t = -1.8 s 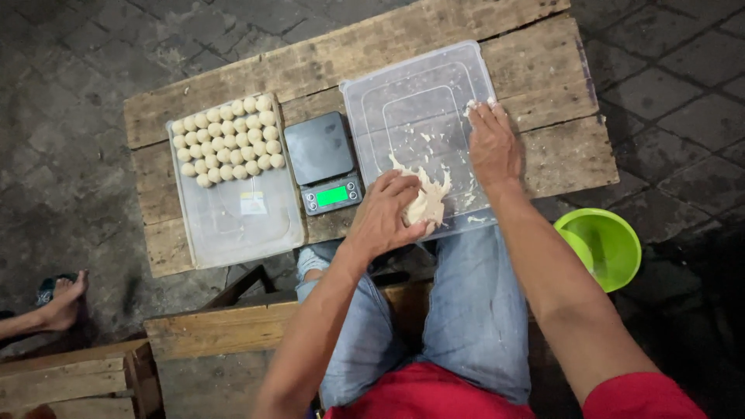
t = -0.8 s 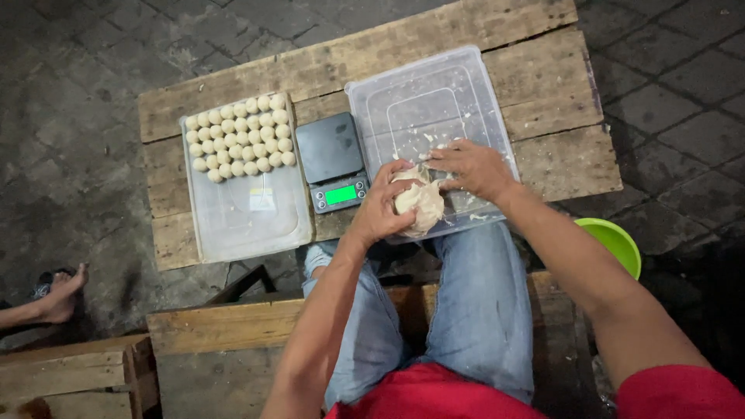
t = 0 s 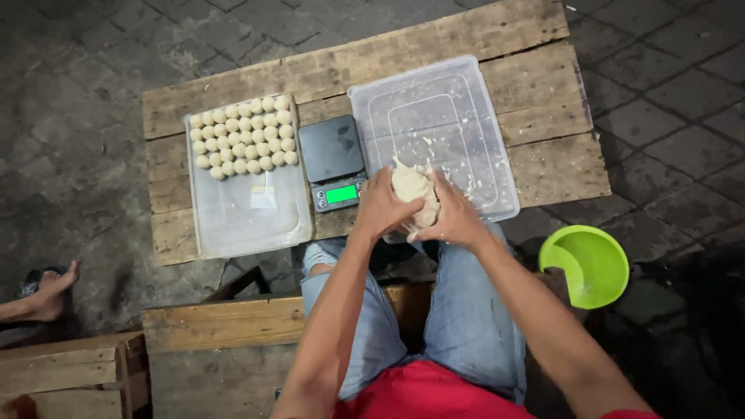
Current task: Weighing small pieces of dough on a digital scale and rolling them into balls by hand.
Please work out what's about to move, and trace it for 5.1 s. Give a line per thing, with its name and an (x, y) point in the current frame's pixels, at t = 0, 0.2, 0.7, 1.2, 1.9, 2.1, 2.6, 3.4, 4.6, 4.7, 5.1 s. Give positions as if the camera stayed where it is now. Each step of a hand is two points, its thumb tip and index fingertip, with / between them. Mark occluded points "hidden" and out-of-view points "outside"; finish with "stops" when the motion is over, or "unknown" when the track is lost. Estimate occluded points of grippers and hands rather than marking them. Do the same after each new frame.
large lump of dough: (414, 196) (414, 190) (429, 185) (443, 181) (440, 183) (439, 183) (440, 183) (458, 168) stops
left hand: (428, 204)/(396, 170) (430, 202)/(410, 174) (468, 182)/(430, 165) (390, 162)/(398, 141) (396, 220)/(409, 170) (406, 222)/(411, 172) (430, 211)/(416, 197) (476, 184)/(437, 179) (408, 181)/(416, 178) (408, 182)/(416, 181) (420, 189)/(424, 179)
right hand: (412, 244)/(432, 170) (406, 237)/(429, 167) (432, 203)/(438, 178) (447, 181)/(449, 162) (448, 178)/(448, 161) (447, 178)/(449, 161) (449, 172)/(447, 158) (478, 160)/(456, 153) (495, 160)/(471, 143) stops

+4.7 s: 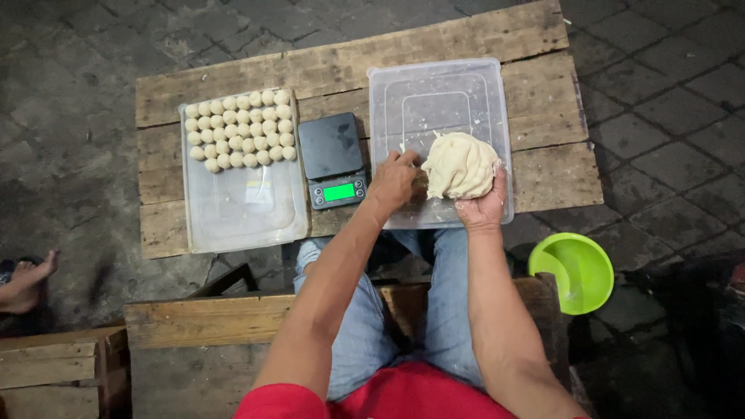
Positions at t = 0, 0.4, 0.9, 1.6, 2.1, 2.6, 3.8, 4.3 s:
large lump of dough: (462, 165) (462, 166) (480, 169) (419, 192) (432, 213) (427, 225) (471, 243) (490, 201)
left hand: (410, 181)/(418, 180) (422, 188)/(426, 179) (444, 187)/(441, 169) (388, 165)/(423, 150) (395, 188)/(429, 166) (389, 196)/(429, 176) (438, 203)/(393, 148) (400, 177)/(411, 160)
right hand: (498, 162)/(475, 145) (497, 164)/(477, 147) (513, 171)/(492, 153) (440, 194)/(433, 167) (432, 218)/(466, 182) (459, 242)/(466, 217) (489, 198)/(484, 154) (477, 184)/(507, 138)

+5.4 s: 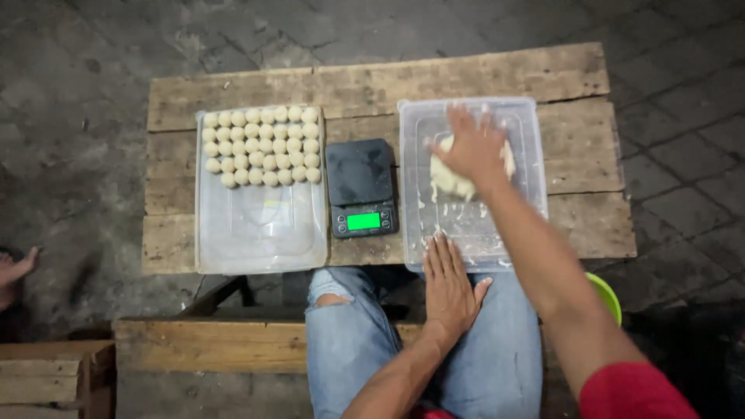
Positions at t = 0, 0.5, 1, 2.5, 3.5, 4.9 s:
large lump of dough: (468, 166) (474, 208) (461, 174) (467, 218) (466, 218) (462, 197)
left hand: (493, 282)/(451, 243) (468, 270)/(449, 240) (479, 272)/(450, 240) (463, 271)/(452, 243) (459, 269)/(450, 249) (514, 238)/(496, 184)
right hand: (430, 148)/(447, 108) (450, 261)/(468, 222) (437, 120)/(453, 96) (442, 258)/(473, 227) (489, 260)/(495, 244) (525, 221)/(535, 196)

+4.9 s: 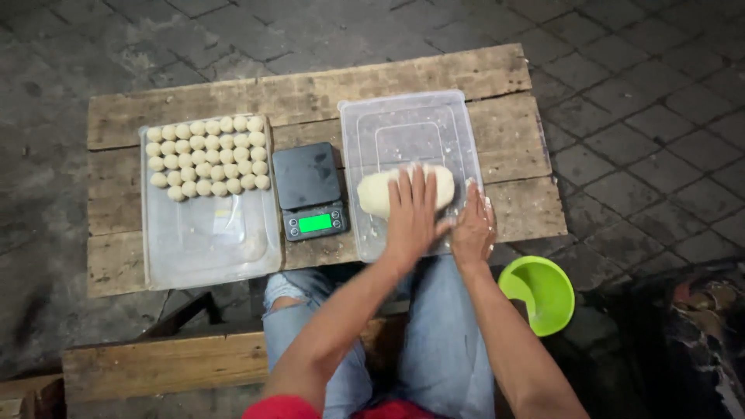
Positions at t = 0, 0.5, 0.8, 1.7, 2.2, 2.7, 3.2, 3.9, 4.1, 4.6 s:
large lump of dough: (405, 191) (406, 168) (403, 154) (391, 160) (415, 188) (410, 189) (409, 188) (406, 199) stops
left hand: (454, 226)/(433, 176) (448, 185)/(436, 143) (447, 171)/(432, 108) (410, 167)/(360, 138) (451, 222)/(392, 156) (459, 164)/(442, 156) (391, 163)/(383, 142) (408, 220)/(383, 189) (411, 248)/(390, 216) (414, 234)/(415, 206)
right hand: (467, 209)/(472, 185) (467, 209)/(471, 186) (467, 207)/(472, 185) (464, 207)/(470, 184) (465, 208)/(471, 184) (465, 207)/(470, 183) (420, 176)/(422, 160) (434, 196)/(445, 178) (420, 218)/(432, 194) (411, 207)/(421, 206)

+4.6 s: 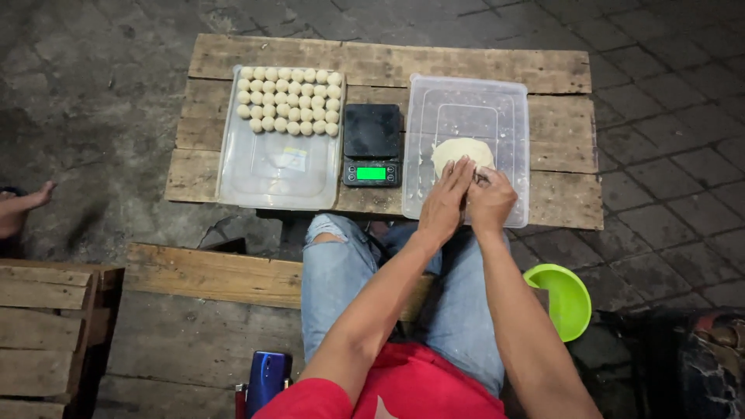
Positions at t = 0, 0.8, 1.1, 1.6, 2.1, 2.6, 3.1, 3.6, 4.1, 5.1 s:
large lump of dough: (462, 161) (459, 163) (453, 163) (453, 163) (453, 163) (453, 163) (453, 163) (453, 163) (450, 168) (454, 176)
small piece of dough: hidden (500, 201) (485, 195) (401, 175) (376, 130) stops
left hand: (465, 192)/(473, 165) (476, 200)/(466, 171) (455, 195)/(455, 182) (399, 178)/(396, 169) (370, 133)/(369, 128) (430, 224)/(424, 214) (415, 222)/(408, 216) (419, 252)/(416, 242) (421, 254)/(419, 249) (440, 216)/(436, 198)
right hand: (466, 170)/(475, 170) (500, 201)/(503, 193) (489, 207)/(491, 191) (457, 211)/(461, 193) (497, 215)/(504, 209) (529, 211)/(539, 215) (521, 212)/(527, 218) (496, 198)/(505, 188) (457, 198)/(478, 185) (492, 185)/(502, 183)

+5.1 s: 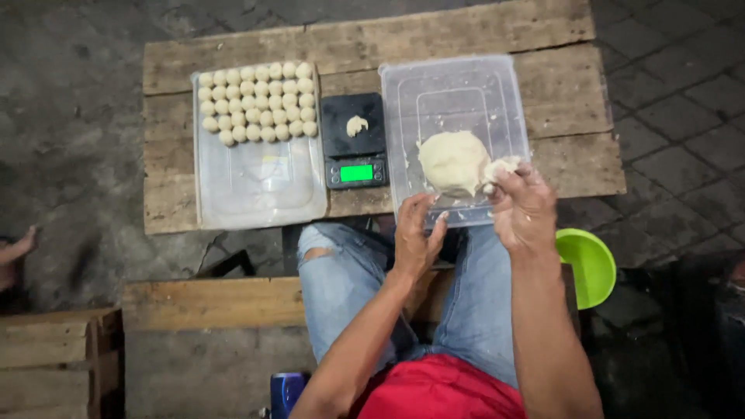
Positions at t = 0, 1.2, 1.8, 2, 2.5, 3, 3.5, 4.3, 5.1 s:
small piece of dough: (502, 170) (355, 121) hidden hidden hidden hidden hidden hidden hidden
small piece of dough: hidden hidden hidden hidden hidden hidden (482, 162) (416, 211) hidden
left hand: (442, 214)/(435, 196) (354, 127)/(345, 122) (399, 243)/(408, 243) (417, 239)/(421, 240) (404, 225)/(413, 231) (408, 224)/(414, 226) (412, 225)/(415, 229) (407, 213)/(407, 204) (352, 149)/(346, 134)
right hand: (497, 170)/(509, 167) (466, 221)/(461, 213) (451, 232)/(449, 226) (450, 232)/(451, 228) (426, 230)/(433, 237) (456, 184)/(464, 172) (474, 167)/(489, 158) (430, 228)/(419, 215) (435, 244)/(429, 234)

